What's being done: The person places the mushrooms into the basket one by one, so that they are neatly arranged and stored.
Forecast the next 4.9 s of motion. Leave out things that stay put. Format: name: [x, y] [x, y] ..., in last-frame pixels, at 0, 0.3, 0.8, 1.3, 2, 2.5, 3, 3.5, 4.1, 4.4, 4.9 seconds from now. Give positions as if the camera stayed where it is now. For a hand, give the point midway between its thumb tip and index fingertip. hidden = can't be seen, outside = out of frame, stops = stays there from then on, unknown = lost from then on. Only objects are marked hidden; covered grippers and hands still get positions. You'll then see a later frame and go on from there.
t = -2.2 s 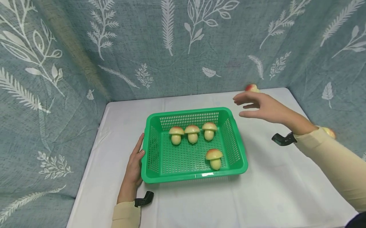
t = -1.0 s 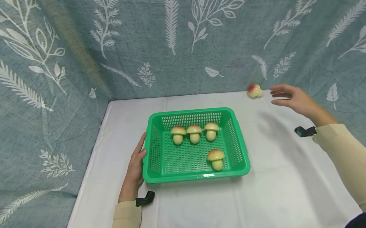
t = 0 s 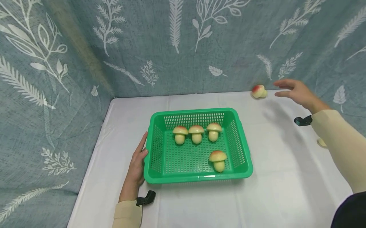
right hand: [264, 89] [262, 87] [261, 86] [256, 86] [250, 89] [248, 91] [247, 94] [246, 91] [250, 90] [250, 89] [246, 89]

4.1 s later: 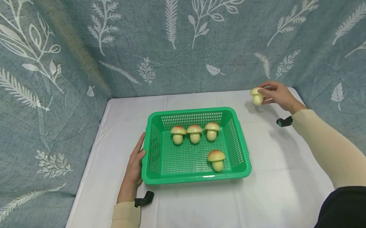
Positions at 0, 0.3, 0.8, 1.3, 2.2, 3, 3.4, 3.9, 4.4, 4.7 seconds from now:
yellow toy mushroom with reddish cap: [257, 96] [257, 95] [251, 95] [240, 103] [216, 123] [205, 131] [202, 138] [199, 146] [197, 153] [196, 159]
right hand: [248, 89] [248, 88] [244, 88] [233, 95] [211, 116] [198, 124] [191, 131] [188, 140] [186, 146] [186, 152]

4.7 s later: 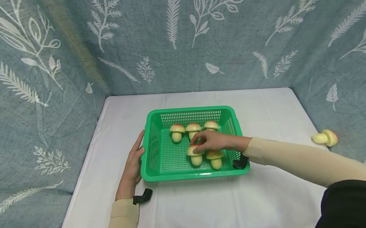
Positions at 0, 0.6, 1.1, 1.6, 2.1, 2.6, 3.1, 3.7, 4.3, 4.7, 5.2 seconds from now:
right hand: [185, 148] [187, 150] [189, 147] [193, 133] [218, 114] [240, 108] [253, 111] [279, 121] [310, 130] [332, 138] [337, 140]

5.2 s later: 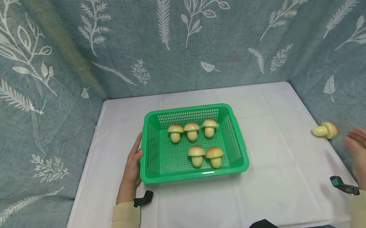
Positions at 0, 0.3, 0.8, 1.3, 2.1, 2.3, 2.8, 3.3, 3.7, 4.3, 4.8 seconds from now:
yellow toy mushroom with reddish cap: [325, 130] [325, 130] [325, 130] [324, 130] [323, 132] [322, 130] [309, 117] [299, 114] [289, 114] [273, 111] [254, 110]
right hand: [338, 131] [334, 131] [325, 129] [325, 128] [324, 128] [323, 126] [307, 112] [292, 106] [279, 105] [263, 103] [248, 99]

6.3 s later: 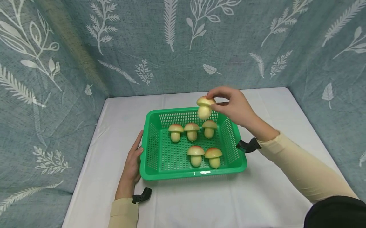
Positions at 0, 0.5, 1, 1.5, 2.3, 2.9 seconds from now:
yellow toy mushroom with reddish cap: [205, 107] [195, 112] [183, 125] [179, 135] [176, 151] [177, 157]
right hand: [201, 102] [190, 107] [178, 120] [171, 130] [167, 145] [168, 149]

